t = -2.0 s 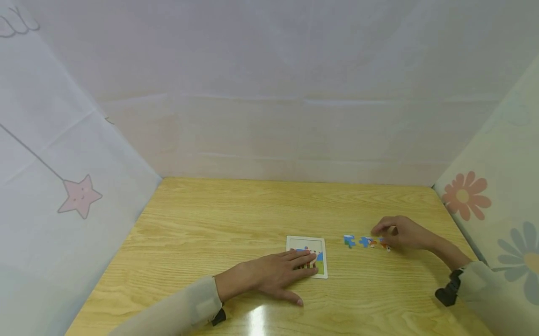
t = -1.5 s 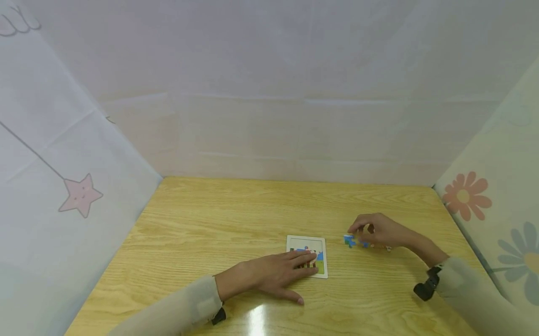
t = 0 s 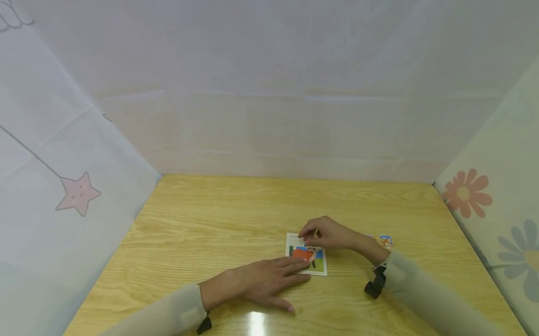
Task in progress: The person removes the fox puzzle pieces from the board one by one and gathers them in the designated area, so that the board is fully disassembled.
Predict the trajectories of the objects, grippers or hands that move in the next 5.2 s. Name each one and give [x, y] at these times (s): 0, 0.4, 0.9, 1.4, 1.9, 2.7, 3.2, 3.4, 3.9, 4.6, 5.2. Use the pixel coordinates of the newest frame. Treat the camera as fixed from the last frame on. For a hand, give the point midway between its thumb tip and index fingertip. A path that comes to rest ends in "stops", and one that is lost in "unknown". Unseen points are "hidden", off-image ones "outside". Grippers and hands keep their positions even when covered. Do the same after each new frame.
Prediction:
puzzle piece with orange fox tail and dark green edge: [295, 251] [295, 251] [295, 251] [295, 251] [297, 250] [300, 247] [310, 247] [316, 245] [334, 246] [351, 251] [355, 253]
right hand: [292, 241] [287, 244] [284, 247] [284, 248] [284, 249] [286, 246] [298, 243] [304, 242] [323, 243] [341, 248] [344, 249]

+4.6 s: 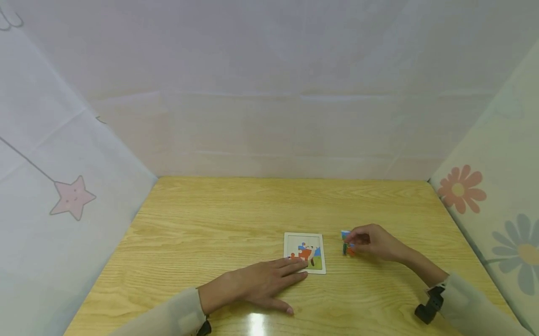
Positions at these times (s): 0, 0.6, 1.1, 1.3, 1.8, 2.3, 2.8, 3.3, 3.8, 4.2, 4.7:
right hand: [339, 246] [342, 248] [342, 249] [342, 248] [335, 247] [318, 243] [302, 244] [296, 247] stops

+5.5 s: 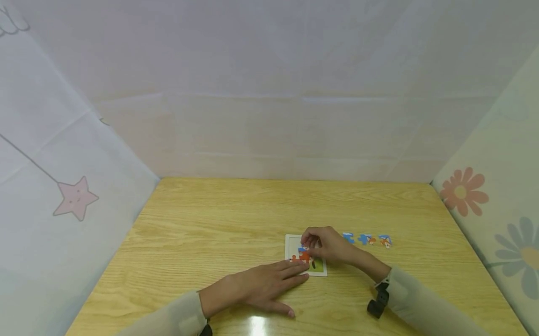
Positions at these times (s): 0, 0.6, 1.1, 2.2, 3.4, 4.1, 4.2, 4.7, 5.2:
puzzle piece with orange fox back and blue sky: [305, 253] [308, 250] [317, 246] [351, 248] [375, 256] stops
right hand: [294, 248] [297, 244] [307, 240] [340, 243] [363, 250] [362, 251] [362, 251] [359, 248] [335, 244]

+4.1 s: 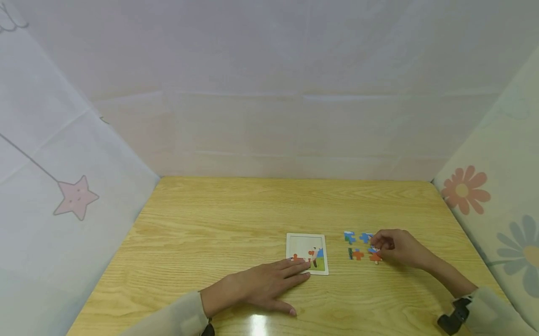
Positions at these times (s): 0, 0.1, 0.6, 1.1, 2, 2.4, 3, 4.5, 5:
right hand: [363, 249] [363, 250] [360, 247] [336, 243] [307, 252] [306, 254] [306, 254] [308, 250] [312, 245]

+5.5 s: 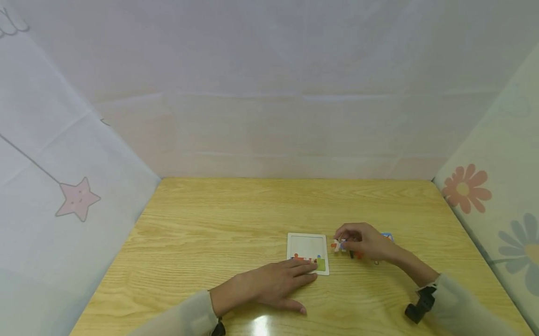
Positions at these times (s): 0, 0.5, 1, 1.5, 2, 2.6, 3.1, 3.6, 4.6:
puzzle piece with white fox chest and blue edge: [339, 245] [357, 247] [374, 249] [386, 252] [393, 253] stops
right hand: [328, 243] [347, 244] [362, 245] [373, 248] [381, 249] [384, 251] [384, 251] [371, 245] [316, 240]

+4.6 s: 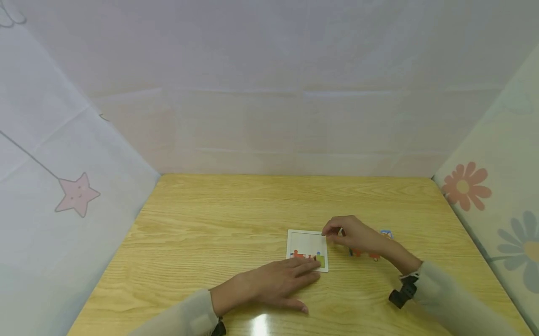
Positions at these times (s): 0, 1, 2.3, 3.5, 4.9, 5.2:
corner puzzle piece with orange patch and green grass: [296, 256] [296, 256] [298, 257] [300, 253] [348, 257] [354, 262]
right hand: [316, 237] [289, 244] [287, 250] [288, 246] [339, 251] [344, 258]

